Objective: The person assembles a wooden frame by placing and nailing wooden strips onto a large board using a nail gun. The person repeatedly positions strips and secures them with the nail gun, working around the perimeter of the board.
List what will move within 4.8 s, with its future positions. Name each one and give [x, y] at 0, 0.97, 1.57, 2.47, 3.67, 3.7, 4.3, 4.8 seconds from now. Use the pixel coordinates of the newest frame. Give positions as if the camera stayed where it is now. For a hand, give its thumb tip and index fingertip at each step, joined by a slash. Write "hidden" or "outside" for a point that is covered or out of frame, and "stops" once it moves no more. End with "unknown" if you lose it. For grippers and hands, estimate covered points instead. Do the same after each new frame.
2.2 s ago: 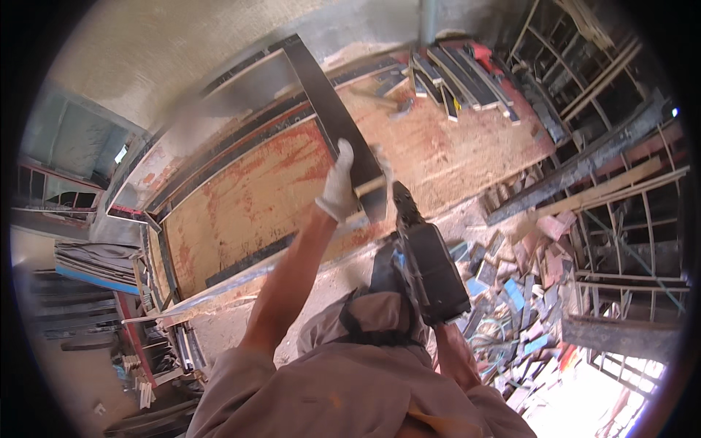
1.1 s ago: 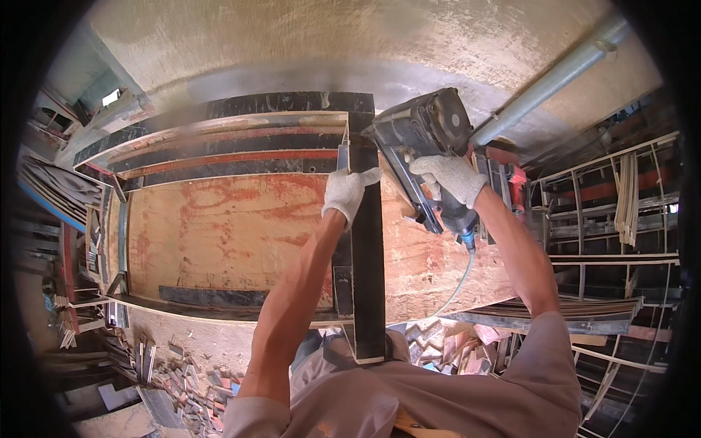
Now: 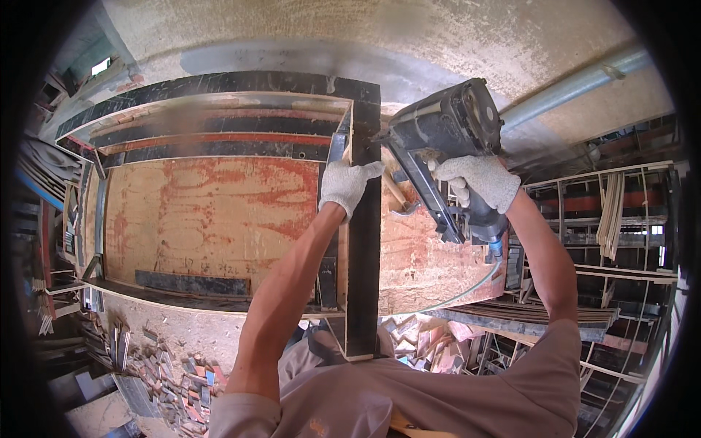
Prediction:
black pneumatic nail gun: [449, 145] [435, 328] [308, 409] [224, 406] [67, 311] [59, 306] [41, 145] [50, 128]
long black plywood strip: [193, 285] [193, 285] [189, 278] [104, 247] [118, 232] stops
left hand: [377, 166]/[363, 170] [208, 280]/[205, 272] [153, 272]/[152, 264] [96, 260]/[97, 261] [82, 139]/[87, 111] [83, 138]/[88, 111] [74, 147]/[78, 121] [75, 148]/[79, 124]
right hand: [437, 169]/[434, 176] [419, 345]/[421, 347] [289, 414]/[290, 418] [213, 408]/[214, 412] [70, 318]/[70, 320] [62, 310]/[62, 313] [37, 164]/[37, 170] [45, 147]/[51, 146]

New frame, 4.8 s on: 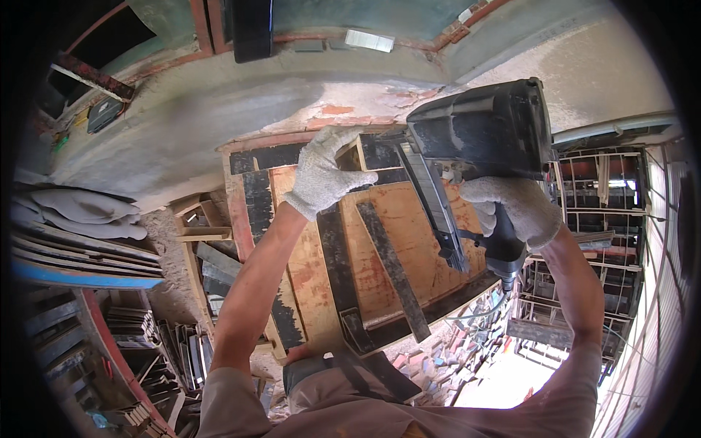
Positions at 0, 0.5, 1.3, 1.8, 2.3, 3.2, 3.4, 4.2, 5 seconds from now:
black pneumatic nail gun: [480, 153] [471, 146] [475, 141] [480, 144] [478, 151] [474, 139] [469, 152] [439, 223] [397, 195]
short black plywood block: hidden hidden hidden hidden hidden hidden [244, 311] [382, 209] [397, 193]
left hand: [373, 179]/[359, 133] [374, 181]/[361, 133] [387, 176]/[371, 134] [381, 179]/[364, 129] [374, 180]/[362, 130] [245, 274]/[229, 290] [254, 282]/[242, 294] [361, 217]/[365, 215] [375, 176]/[330, 139]
right hand: [472, 191]/[459, 187] [465, 180]/[451, 180] [471, 171]/[461, 177] [470, 184]/[468, 185] [465, 192]/[460, 187] [473, 165]/[462, 161] [468, 176]/[483, 186] [436, 236]/[425, 238] [395, 202]/[383, 201]

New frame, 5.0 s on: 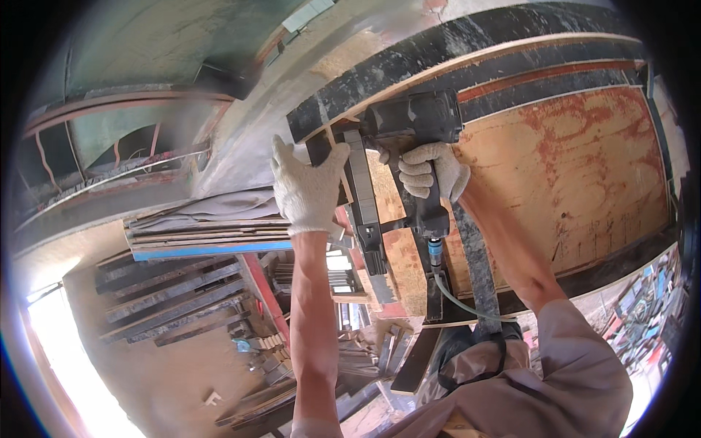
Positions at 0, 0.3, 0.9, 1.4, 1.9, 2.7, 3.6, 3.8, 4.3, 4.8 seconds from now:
black pneumatic nail gun: [407, 148] [403, 147] [393, 152] [418, 154] [375, 94] [315, 70] [495, 126] [585, 265] [575, 334] [543, 358]
long black plywood strip: [476, 254] [476, 254] [476, 254] [476, 254] [476, 254] [476, 254] [476, 254] [465, 235] [413, 315] [356, 389]
left hand: [341, 144]/[275, 139] [337, 146]/[310, 138] [337, 143]/[302, 140] [329, 136]/[298, 137] [297, 128]/[333, 124] [304, 121]/[352, 110] [431, 206]/[424, 208] [489, 251]/[481, 254] [399, 246]/[440, 232] [391, 335]/[380, 287]
right hand: [408, 156]/[386, 160] [405, 156]/[380, 162] [397, 156]/[383, 164] [420, 163]/[396, 168] [374, 150]/[381, 155] [329, 112]/[340, 113] [497, 180]/[502, 192] [569, 290]/[569, 290] [561, 347]/[564, 344] [528, 367]/[531, 370]

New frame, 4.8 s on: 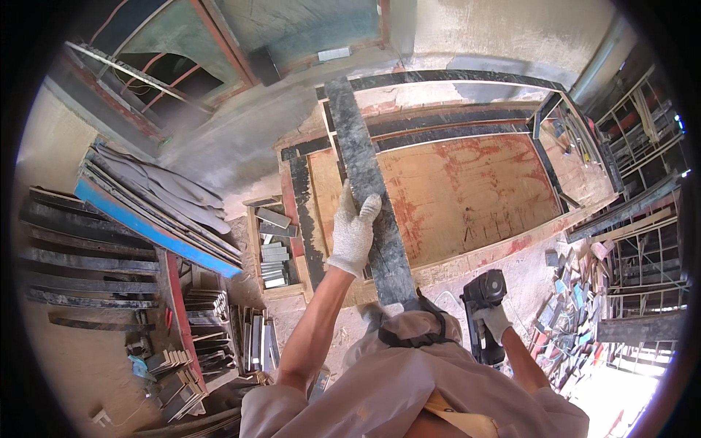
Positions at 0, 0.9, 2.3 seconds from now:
black pneumatic nail gun: [484, 301] [481, 284] [356, 71]
long black plywood strip: [369, 192] [336, 173] [331, 155]
left hand: [374, 196]/[359, 180] [358, 213]/[339, 196] [358, 214]/[337, 197]
right hand: [474, 316]/[478, 316] [469, 300]/[472, 298] [358, 91]/[366, 91]

